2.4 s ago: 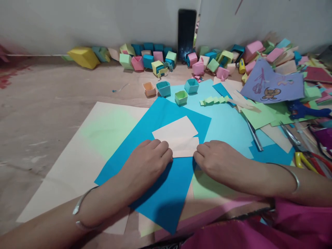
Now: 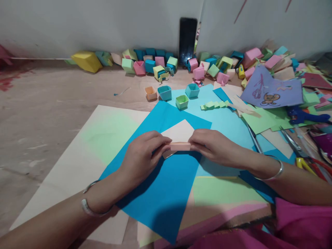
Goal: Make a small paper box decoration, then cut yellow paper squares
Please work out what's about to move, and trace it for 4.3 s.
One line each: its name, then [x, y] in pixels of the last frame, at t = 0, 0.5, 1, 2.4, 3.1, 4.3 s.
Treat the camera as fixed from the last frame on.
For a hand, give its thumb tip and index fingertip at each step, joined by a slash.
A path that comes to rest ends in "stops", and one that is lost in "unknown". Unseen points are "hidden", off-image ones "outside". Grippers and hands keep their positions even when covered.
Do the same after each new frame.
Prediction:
left hand: [168, 143]/[171, 143] [168, 145]/[170, 148] [166, 144]/[171, 147] [166, 146]/[165, 149] [164, 146]/[170, 150] [174, 151]/[174, 150]

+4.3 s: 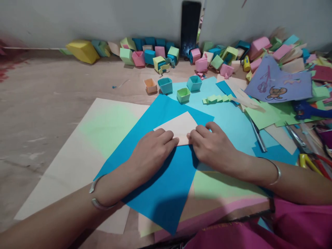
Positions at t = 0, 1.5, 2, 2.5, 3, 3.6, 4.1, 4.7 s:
left hand: [174, 145]/[174, 144] [165, 157]/[168, 156] [148, 163]/[151, 171] [166, 144]/[163, 145] [167, 143]/[169, 138] [165, 142]/[164, 148] [166, 148]/[165, 152] [171, 144]/[166, 147]
right hand: [194, 141]/[196, 147] [197, 154]/[195, 152] [204, 156]/[202, 158] [208, 157]/[206, 161] [200, 135]/[195, 136] [201, 133]/[199, 142] [199, 138]/[197, 145] [190, 138]/[198, 141]

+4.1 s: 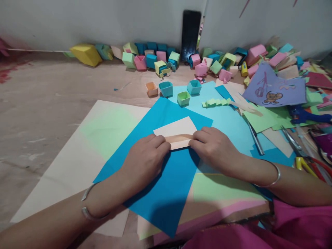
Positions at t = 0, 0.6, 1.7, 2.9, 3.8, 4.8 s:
left hand: [167, 150]/[165, 154] [171, 146]/[166, 150] [170, 145]/[160, 151] [164, 143]/[156, 149] [162, 142]/[155, 147] [168, 150]/[172, 152]
right hand: [199, 140]/[197, 148] [190, 140]/[197, 144] [189, 144]/[198, 146] [191, 142]/[196, 145] [201, 141]/[202, 142] [200, 153]/[197, 155]

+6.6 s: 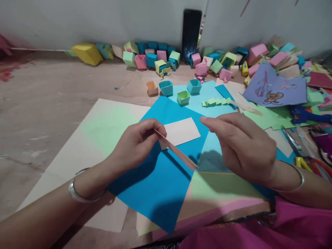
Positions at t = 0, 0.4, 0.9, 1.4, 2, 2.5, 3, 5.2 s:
peach paper strip with creases: [176, 150] [174, 167] [178, 154] [178, 154] [180, 158] [180, 157] [179, 158] hidden
left hand: [160, 134]/[165, 135] [170, 144]/[177, 124] [168, 160]/[163, 167] [162, 163]/[160, 171] [167, 162]/[162, 168] [167, 160]/[161, 168] [165, 161]/[157, 167] unknown

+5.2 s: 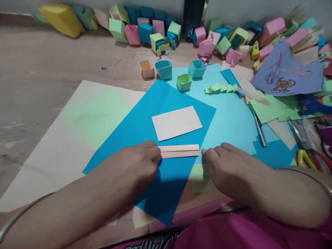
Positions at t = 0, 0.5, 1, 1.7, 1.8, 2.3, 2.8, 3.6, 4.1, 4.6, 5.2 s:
peach paper strip with creases: hidden [171, 152] [175, 151] [176, 145] [176, 146] [178, 148] [179, 162] [172, 134] [175, 116] [174, 120] [182, 135]
right hand: [219, 171]/[219, 177] [197, 162]/[193, 166] [195, 157]/[195, 164] [190, 144]/[192, 150] [189, 143]/[192, 149] [191, 146]/[190, 152] [186, 156]/[192, 166] [188, 138]/[190, 149] [187, 123]/[186, 133] [182, 136]/[193, 151] [188, 141]/[181, 141]

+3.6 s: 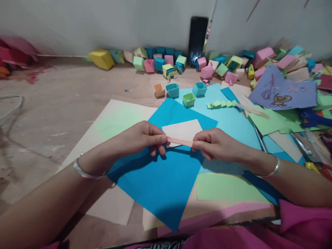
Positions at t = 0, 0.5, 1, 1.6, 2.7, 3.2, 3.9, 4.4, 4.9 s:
peach paper strip with creases: [179, 142] [182, 127] [182, 130] [188, 142] [191, 134] [192, 129] [192, 127] [192, 129] [191, 131]
left hand: [171, 139]/[168, 147] [194, 134]/[190, 136] [180, 115]/[177, 121] [193, 133]/[186, 136] [194, 138]/[196, 137] [188, 129]/[188, 127] [189, 127]/[188, 127] [190, 131]/[188, 129] [189, 134]/[189, 133]
right hand: [193, 146]/[196, 156] [192, 132]/[191, 142] [188, 144]/[198, 158] [193, 147]/[188, 148] [194, 136]/[197, 139] [195, 136]/[195, 132] [195, 132]/[198, 136] [195, 132]/[197, 137] [195, 133]/[190, 136]

